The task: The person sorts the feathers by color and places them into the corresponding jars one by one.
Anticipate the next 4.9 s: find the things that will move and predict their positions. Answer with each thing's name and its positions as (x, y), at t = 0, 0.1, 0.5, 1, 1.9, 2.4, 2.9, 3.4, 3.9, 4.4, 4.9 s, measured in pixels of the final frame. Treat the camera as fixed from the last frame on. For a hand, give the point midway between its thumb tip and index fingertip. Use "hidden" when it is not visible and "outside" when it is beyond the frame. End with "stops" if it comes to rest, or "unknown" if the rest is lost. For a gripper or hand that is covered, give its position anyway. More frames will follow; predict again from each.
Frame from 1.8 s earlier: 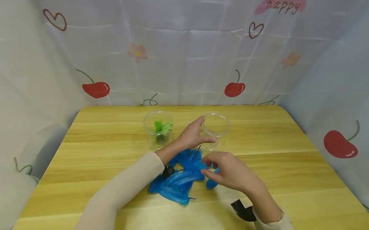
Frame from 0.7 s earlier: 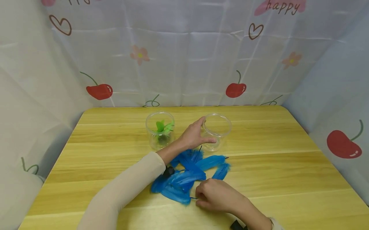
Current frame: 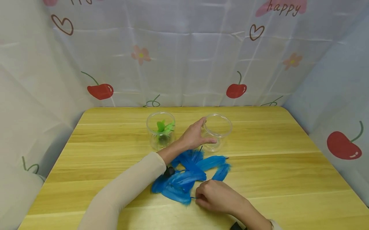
blue feather: (176, 195) (176, 195) (177, 195) (183, 194) (209, 181) (221, 160) (239, 136) (239, 124) (232, 125) (224, 131) (221, 136)
right hand: (200, 203) (200, 203) (199, 202) (205, 193) (230, 173) (244, 155) (259, 137) (259, 126) (248, 126) (237, 130) (234, 134)

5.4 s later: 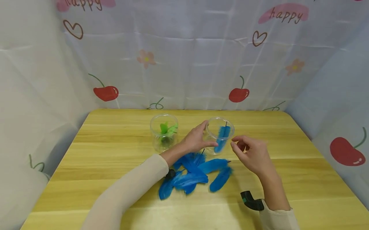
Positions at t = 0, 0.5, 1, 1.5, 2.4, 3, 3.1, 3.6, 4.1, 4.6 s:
blue feather: (190, 180) (190, 180) (190, 180) (190, 180) (177, 183) (187, 180) (190, 178) (203, 164) (216, 144) (230, 131)
right hand: (233, 144) (216, 156) (195, 171) (183, 183) (180, 186) (188, 180) (190, 177) (204, 163) (220, 143) (237, 123)

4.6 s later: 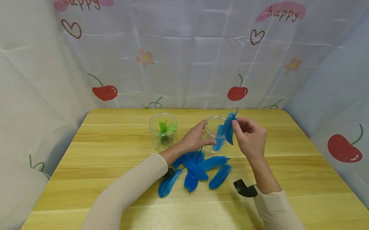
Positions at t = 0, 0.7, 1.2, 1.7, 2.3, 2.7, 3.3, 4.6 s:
blue feather: (229, 128) (228, 118) (224, 122) (220, 132) (213, 135) stops
right hand: (236, 121) (238, 110) (231, 115) (232, 119) (225, 130) (218, 143) (210, 162) (206, 179)

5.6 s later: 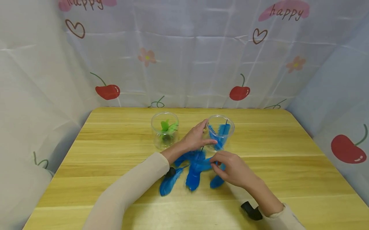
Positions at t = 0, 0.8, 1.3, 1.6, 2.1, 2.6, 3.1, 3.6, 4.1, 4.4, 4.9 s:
blue feather: (197, 161) (212, 143) (231, 121) (232, 121) (230, 127) (219, 138) stops
blue feather: (169, 183) (169, 183) (169, 183) (169, 183) (169, 183) (169, 183) (169, 183) (169, 183) (169, 183) (169, 183) (177, 175)
right hand: (213, 165) (232, 140) (250, 122) (250, 121) (244, 125) (242, 126) (234, 130) (205, 158) (180, 188) (170, 195) (165, 193)

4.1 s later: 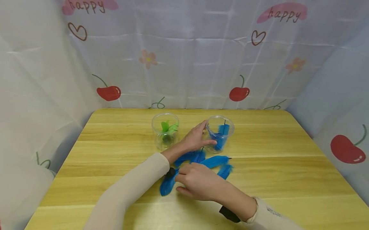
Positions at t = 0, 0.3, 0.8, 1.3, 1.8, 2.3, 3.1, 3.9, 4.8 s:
blue feather: (168, 183) (168, 183) (177, 174) (179, 172) (183, 171) (189, 170) (217, 135) (230, 114) (218, 139)
right hand: (180, 188) (170, 195) (165, 193) (168, 192) (176, 181) (194, 165) (228, 127) (244, 110) (234, 128)

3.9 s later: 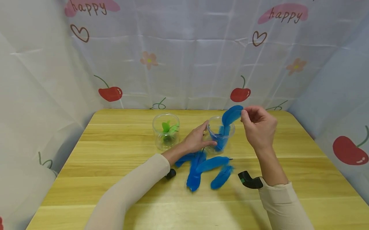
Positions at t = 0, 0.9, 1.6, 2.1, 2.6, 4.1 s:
blue feather: (231, 115) (219, 139) stops
right hand: (245, 111) (234, 129) (211, 156) (204, 168) (195, 183) (194, 186)

